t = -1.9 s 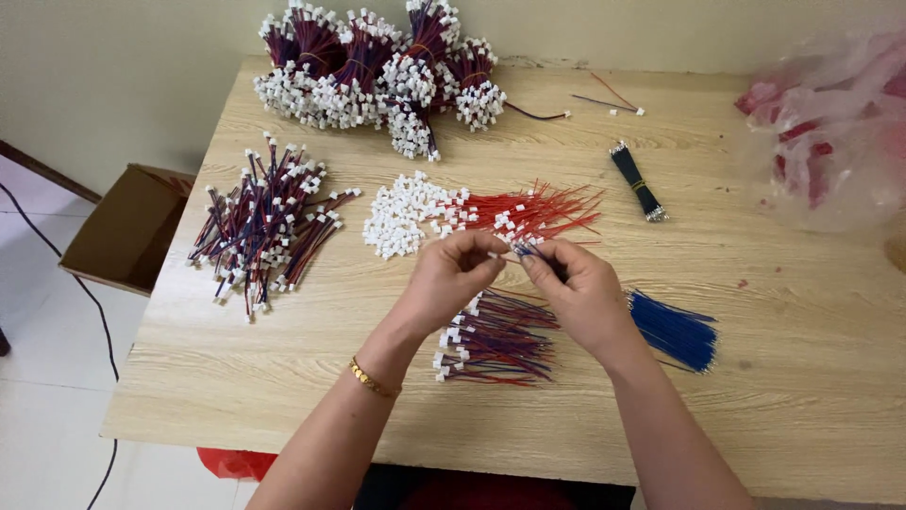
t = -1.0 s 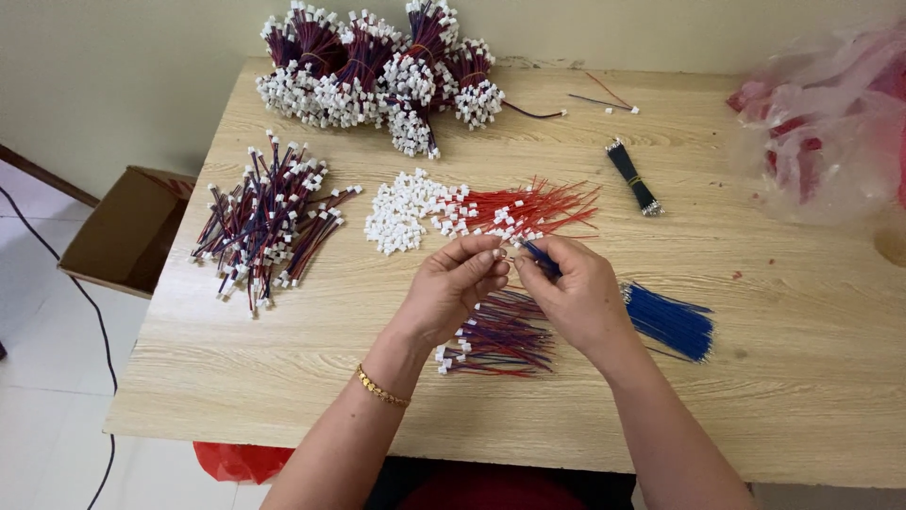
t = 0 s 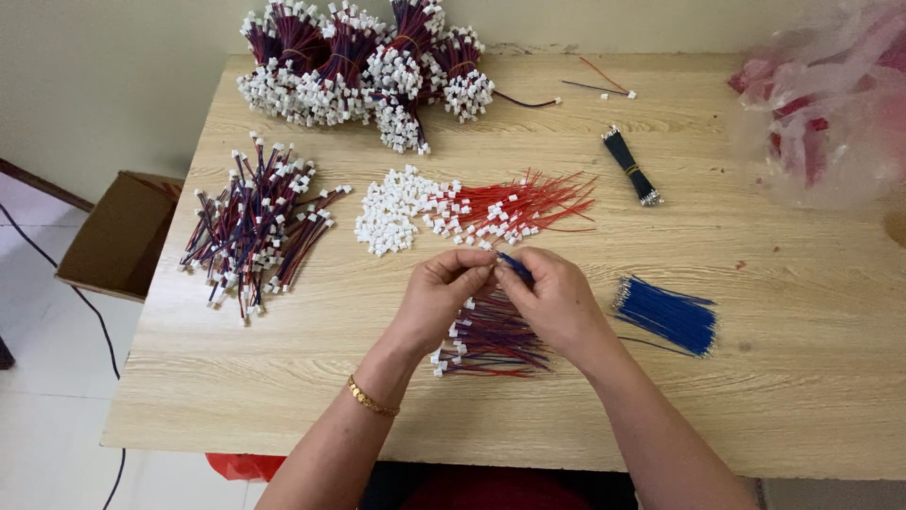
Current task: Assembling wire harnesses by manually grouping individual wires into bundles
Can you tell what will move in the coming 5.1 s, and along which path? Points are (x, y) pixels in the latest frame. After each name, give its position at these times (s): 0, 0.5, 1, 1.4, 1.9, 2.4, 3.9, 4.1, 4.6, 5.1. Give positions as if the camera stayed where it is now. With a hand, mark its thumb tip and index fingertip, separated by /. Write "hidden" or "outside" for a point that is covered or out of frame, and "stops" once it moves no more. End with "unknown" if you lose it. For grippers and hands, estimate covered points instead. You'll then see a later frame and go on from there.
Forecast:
small bunch of blue wires: (517, 268) (600, 206) (563, 230) (573, 228) (581, 227) (540, 252) (529, 251) (527, 250) (518, 260) (585, 204)
red wire with white connector: hidden hidden hidden hidden (516, 181) (513, 245) (499, 254) (503, 253) (495, 261) hidden
left hand: (488, 270)/(493, 259) (499, 230)/(497, 219) (497, 215)/(493, 213) (507, 202)/(509, 195) (516, 184)/(514, 177) (511, 255)/(514, 244) (487, 245)/(501, 244) (491, 248)/(504, 247) (488, 260)/(496, 259) (511, 219)/(511, 208)
right hand: (501, 269)/(501, 265) (596, 212)/(579, 219) (553, 227)/(550, 238) (569, 232)/(563, 235) (576, 234)/(569, 236) (525, 252)/(520, 251) (515, 257)/(523, 253) (517, 257)/(525, 253) (501, 263)/(507, 260) (578, 212)/(568, 218)

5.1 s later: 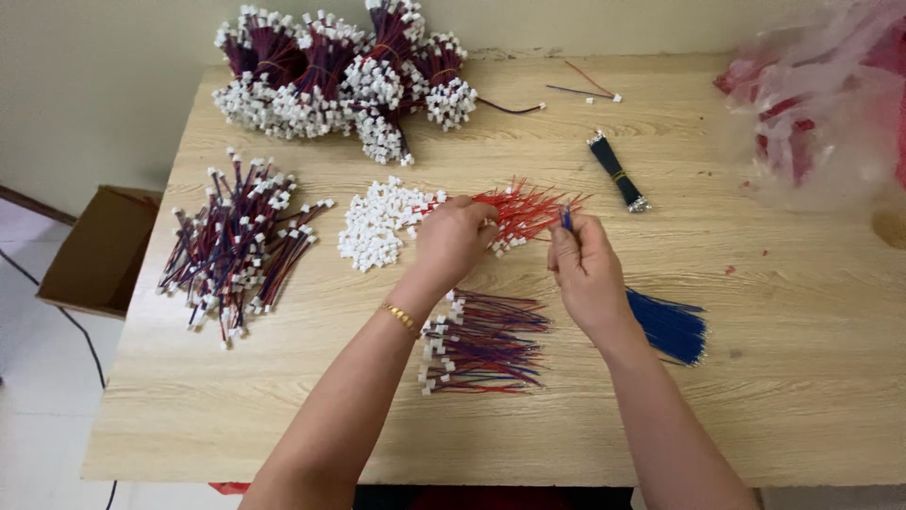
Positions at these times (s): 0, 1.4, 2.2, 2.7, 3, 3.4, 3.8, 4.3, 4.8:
small bunch of blue wires: (568, 221) (544, 269) (510, 278) (512, 276) (508, 279) (501, 289) (594, 224) (563, 240) (528, 246)
red wire with white connector: hidden (491, 263) (473, 276) (475, 274) (480, 276) (478, 283) (480, 296) hidden hidden
left hand: (495, 233)/(495, 222) (483, 277)/(484, 263) (462, 271)/(469, 261) (463, 272)/(468, 263) (469, 274)/(474, 266) (477, 286)/(480, 277) (473, 280)/(473, 279) (480, 214)/(479, 207) (471, 208)/(468, 207)
right hand: (561, 229)/(552, 234) (516, 273)/(518, 268) (490, 283)/(497, 279) (494, 281)/(500, 282) (495, 282)/(503, 285) (485, 290)/(487, 289) (592, 235)/(579, 240) (565, 249)/(564, 249) (529, 252)/(523, 248)

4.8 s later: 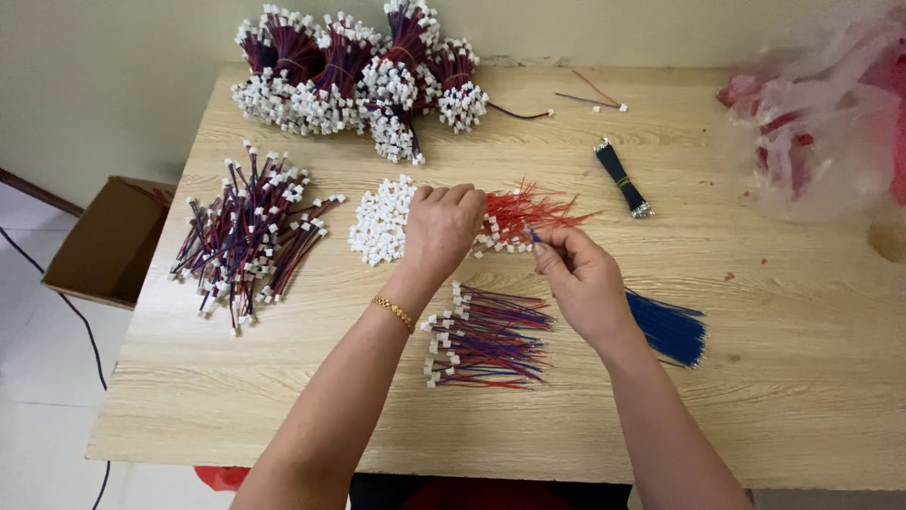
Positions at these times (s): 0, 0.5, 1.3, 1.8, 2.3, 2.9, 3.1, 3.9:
small bunch of blue wires: (538, 239) (522, 264) (529, 270) (528, 268) (515, 274) (561, 236) (552, 239) (538, 259)
red wire with white connector: (486, 203) (503, 260) (491, 268) (494, 270) (494, 279) hidden hidden hidden
left hand: (482, 203)/(479, 203) (504, 266)/(505, 252) (480, 270)/(487, 256) (482, 268)/(492, 257) (492, 277)/(501, 266) (480, 209)/(481, 208) (441, 228)/(445, 214) (439, 235)/(438, 226)
right hand: (539, 245)/(533, 242) (511, 270)/(505, 264) (510, 273)/(510, 267) (506, 276)/(510, 272) (496, 285)/(502, 278) (566, 238)/(557, 241) (554, 246)/(550, 244) (526, 262)/(526, 260)

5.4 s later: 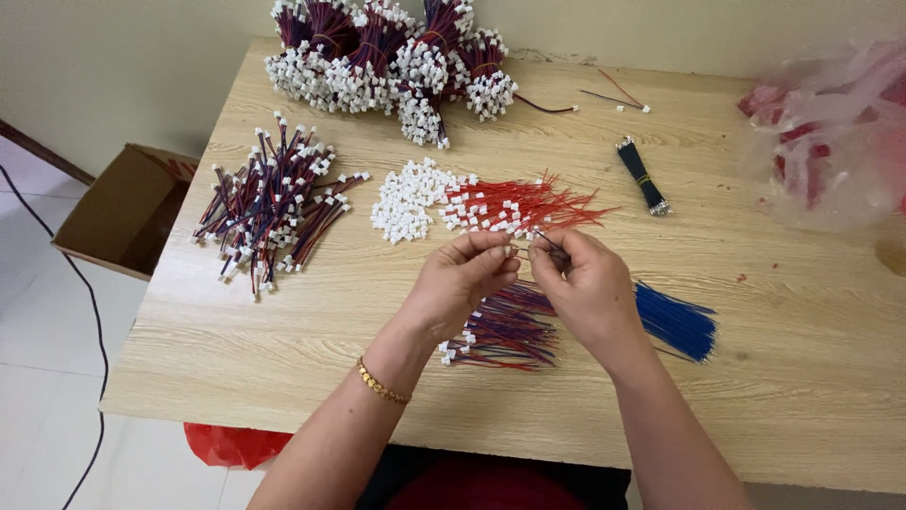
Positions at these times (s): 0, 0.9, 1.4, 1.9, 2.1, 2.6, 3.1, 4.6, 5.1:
small bunch of blue wires: (553, 249) (547, 252) (560, 246) (592, 222) (588, 222) (577, 226) (535, 238) (541, 252) (529, 258)
red wire with white connector: hidden hidden hidden hidden hidden (520, 185) (510, 241) (520, 248) (513, 256)
left hand: (502, 252)/(508, 238) (501, 249)/(507, 237) (506, 258)/(508, 246) (520, 222)/(520, 212) (513, 211)/(514, 213) (517, 193)/(517, 190) (510, 249)/(507, 232) (506, 247)/(514, 235) (509, 253)/(514, 243)
right hand: (534, 254)/(534, 250) (530, 253)/(536, 247) (550, 242)/(539, 246) (593, 226)/(588, 233) (587, 228)/(583, 232) (580, 230)/(575, 227) (537, 240)/(538, 237) (537, 252)/(542, 257) (526, 258)/(530, 262)

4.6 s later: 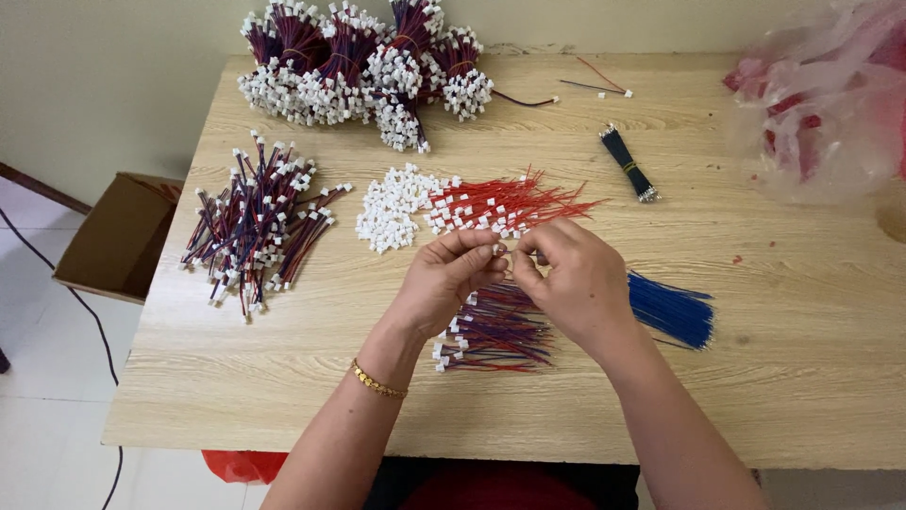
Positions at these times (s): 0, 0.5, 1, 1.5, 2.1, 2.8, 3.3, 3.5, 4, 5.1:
thick bunch of blue wires: hidden hidden hidden (649, 283) (701, 255) (654, 240) (604, 244) (603, 237) (599, 235) (550, 255)
red wire with white connector: (501, 251) (496, 257) (512, 273) hidden hidden hidden hidden hidden hidden hidden
red wire with white connector: hidden hidden hidden hidden hidden hidden hidden hidden (490, 193) (509, 258)
left hand: (488, 250)/(495, 237) (493, 255)/(498, 244) (492, 270)/(498, 269) (506, 302)/(501, 269) (656, 380)/(678, 305) (495, 248)/(495, 242) (489, 230)/(482, 221) (491, 213)/(488, 204) (491, 209)/(489, 200) (500, 260)/(509, 251)
right hand: (516, 253)/(522, 258) (509, 259)/(513, 263) (642, 301)/(657, 267) (653, 289)/(658, 282) (706, 270)/(698, 260) (652, 245)/(634, 246) (592, 249)/(591, 248) (590, 244)/(585, 249) (579, 236)/(580, 240) (525, 260)/(526, 261)

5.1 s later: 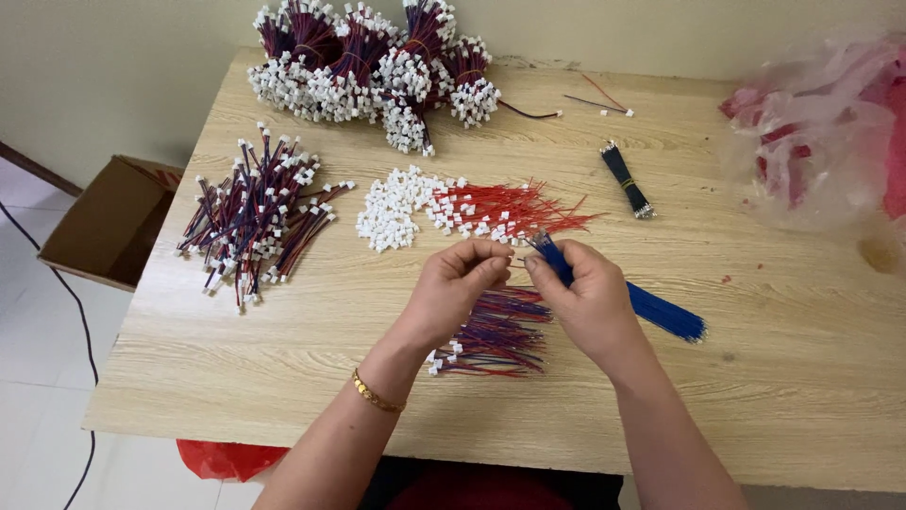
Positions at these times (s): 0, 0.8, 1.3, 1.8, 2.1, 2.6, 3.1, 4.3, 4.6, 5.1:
thick bunch of blue wires: (552, 258) (539, 258) (534, 259) (578, 233) (601, 223) (584, 242) (565, 245) (544, 257) (539, 258) (552, 255)
red wire with white connector: hidden hidden hidden hidden hidden (511, 212) (525, 236) (507, 256) (511, 262) (506, 280)
left hand: (503, 260)/(511, 253) (496, 261)/(507, 252) (506, 258)/(513, 248) (488, 267)/(495, 260) (499, 243)/(504, 238) (513, 218)/(511, 213) (515, 239)/(523, 232) (493, 252)/(502, 243) (499, 255)/(509, 249) (490, 284)/(497, 275)
right hand: (528, 262)/(529, 263) (522, 266)/(530, 261) (517, 264)/(530, 261) (567, 234)/(561, 249) (594, 223)/(583, 236) (571, 238)/(569, 247) (543, 240)/(542, 246) (520, 265)/(526, 261) (521, 260)/(530, 260) (540, 254)/(533, 265)

